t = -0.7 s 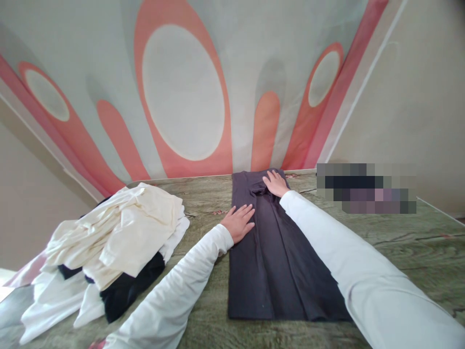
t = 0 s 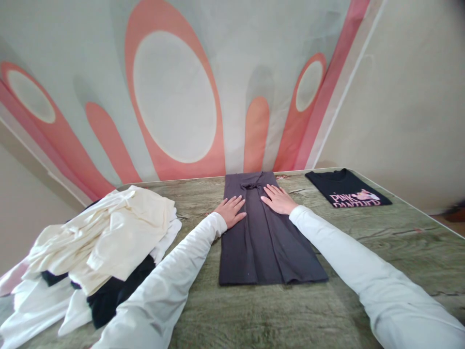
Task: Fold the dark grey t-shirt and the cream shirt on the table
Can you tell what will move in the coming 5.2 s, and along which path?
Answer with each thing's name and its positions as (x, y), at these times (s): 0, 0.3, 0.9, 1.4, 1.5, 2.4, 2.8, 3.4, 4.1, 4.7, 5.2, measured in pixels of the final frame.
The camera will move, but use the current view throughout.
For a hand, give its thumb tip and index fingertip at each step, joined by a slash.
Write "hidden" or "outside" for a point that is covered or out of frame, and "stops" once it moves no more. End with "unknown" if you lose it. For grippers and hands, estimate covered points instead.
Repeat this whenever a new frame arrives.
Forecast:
left hand: (245, 215)/(246, 201) (243, 213)/(245, 201) (242, 252)/(247, 233) (242, 245)/(244, 227) (242, 246)/(244, 226) (240, 244)/(244, 235) (240, 242)/(243, 230) (228, 225)/(228, 214) (230, 204)/(228, 204) stops
right hand: (263, 198)/(265, 188) (264, 208)/(261, 196) (265, 237)/(256, 224) (249, 228)/(249, 230) (249, 230)/(250, 231) (254, 227)/(246, 227) (256, 225)/(247, 225) (256, 224)/(245, 226) (256, 223)/(243, 221) (255, 224)/(243, 221) (246, 214)/(244, 217)

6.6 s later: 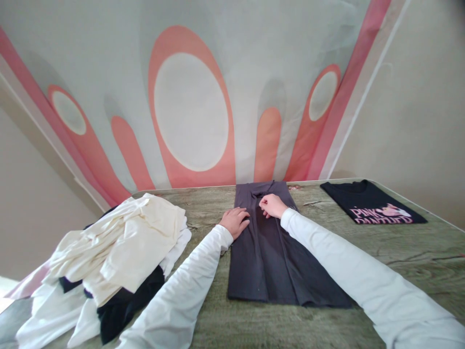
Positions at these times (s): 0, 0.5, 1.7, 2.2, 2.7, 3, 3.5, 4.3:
left hand: (249, 222)/(250, 217) (249, 215)/(250, 208) (247, 212)/(248, 208) (260, 219)/(253, 219) (255, 218)/(253, 221) (249, 212)/(251, 209) (244, 212)/(243, 203) (248, 223)/(247, 210)
right hand: (260, 206)/(260, 209) (250, 207)/(255, 209) (253, 206)/(258, 211) (256, 206)/(259, 212) (256, 205)/(260, 212) (256, 202)/(259, 209) (264, 201)/(256, 199) (258, 206)/(259, 208)

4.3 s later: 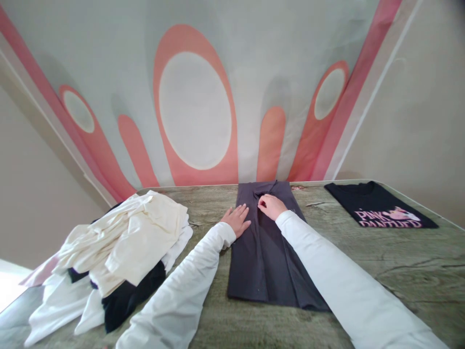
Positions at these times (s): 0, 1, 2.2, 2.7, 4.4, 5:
left hand: (249, 222)/(249, 209) (246, 247)/(253, 232) (250, 271)/(259, 253) (259, 307)/(268, 276) (246, 298)/(251, 287) (245, 211)/(245, 200)
right hand: (260, 206)/(260, 207) (263, 234)/(263, 235) (279, 275)/(266, 279) (300, 260)/(286, 242) (334, 326)/(312, 305) (286, 204)/(286, 195)

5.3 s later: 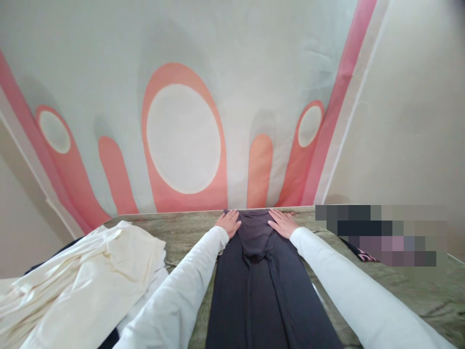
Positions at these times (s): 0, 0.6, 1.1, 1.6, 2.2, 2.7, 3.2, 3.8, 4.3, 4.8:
dark grey t-shirt: (263, 279) (262, 269) (263, 270) (261, 269) (262, 272) stops
left hand: (240, 223)/(239, 214) (230, 218)/(227, 210) (230, 218)/(227, 210) (229, 217)/(226, 208) (223, 214)/(225, 206) (237, 222)/(234, 213) (229, 219)/(226, 210) (242, 227)/(241, 216) (235, 223)/(235, 214) (228, 218)/(224, 209)
right hand: (270, 221)/(270, 212) (283, 205)/(281, 207) (277, 211)/(279, 213) (277, 207)/(277, 207) (278, 207)/(279, 205) (278, 210)/(277, 210) (281, 208)/(281, 209) (280, 210)/(281, 211) (264, 217)/(270, 219) (265, 225)/(269, 225)

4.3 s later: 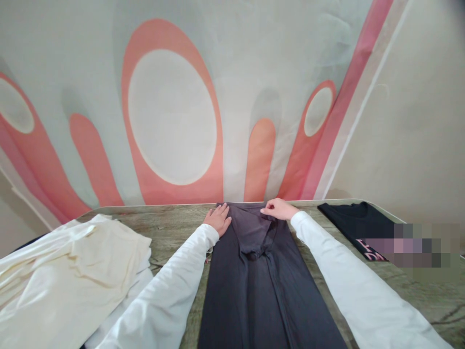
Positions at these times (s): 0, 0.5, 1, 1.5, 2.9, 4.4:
dark grey t-shirt: (260, 273) (260, 273) (261, 273) (260, 280) stops
left hand: (231, 218)/(230, 208) (223, 213)/(218, 203) (219, 203)/(217, 204) (243, 223)/(244, 221) (245, 242)/(241, 223) (245, 241)/(243, 225)
right hand: (262, 212)/(268, 214) (263, 221)/(267, 220) (263, 222)/(267, 220) (264, 221)/(270, 221) (245, 226)/(244, 212) (282, 206)/(286, 198)

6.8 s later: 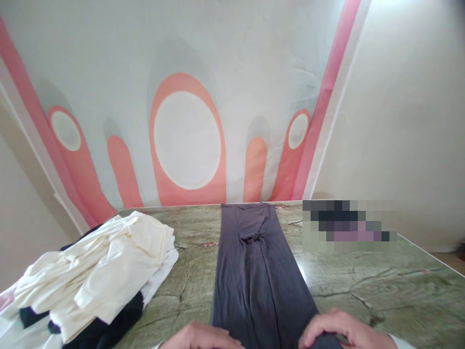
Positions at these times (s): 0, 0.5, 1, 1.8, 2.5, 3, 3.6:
dark grey t-shirt: (259, 271) (256, 231) (252, 230) stops

